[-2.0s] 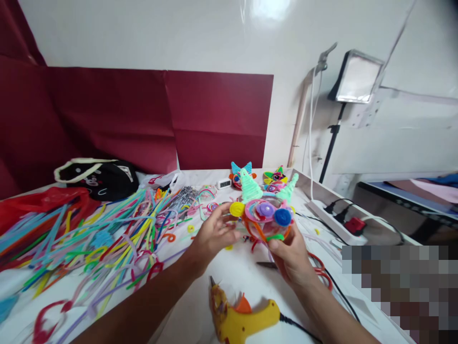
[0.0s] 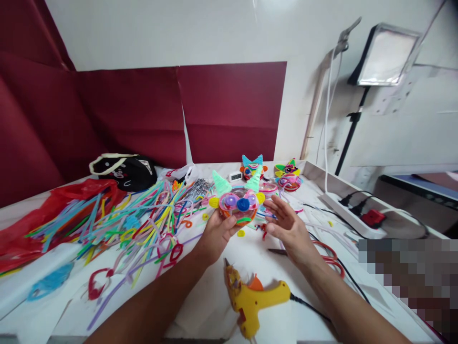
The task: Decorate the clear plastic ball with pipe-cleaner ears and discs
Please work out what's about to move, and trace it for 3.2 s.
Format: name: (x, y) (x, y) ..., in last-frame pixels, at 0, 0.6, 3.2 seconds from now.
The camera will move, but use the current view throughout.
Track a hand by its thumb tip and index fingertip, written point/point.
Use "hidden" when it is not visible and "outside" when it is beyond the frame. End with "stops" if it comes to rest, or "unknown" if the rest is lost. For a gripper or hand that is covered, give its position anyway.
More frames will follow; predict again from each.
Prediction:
clear plastic ball with mint-green pipe-cleaner ears and colored discs: (238, 204) (231, 199) (227, 199)
left hand: (237, 216)/(236, 203) (229, 210)/(227, 204) (224, 210)/(224, 202)
right hand: (266, 226)/(272, 197) (288, 196)/(285, 197) (326, 240)/(312, 236)

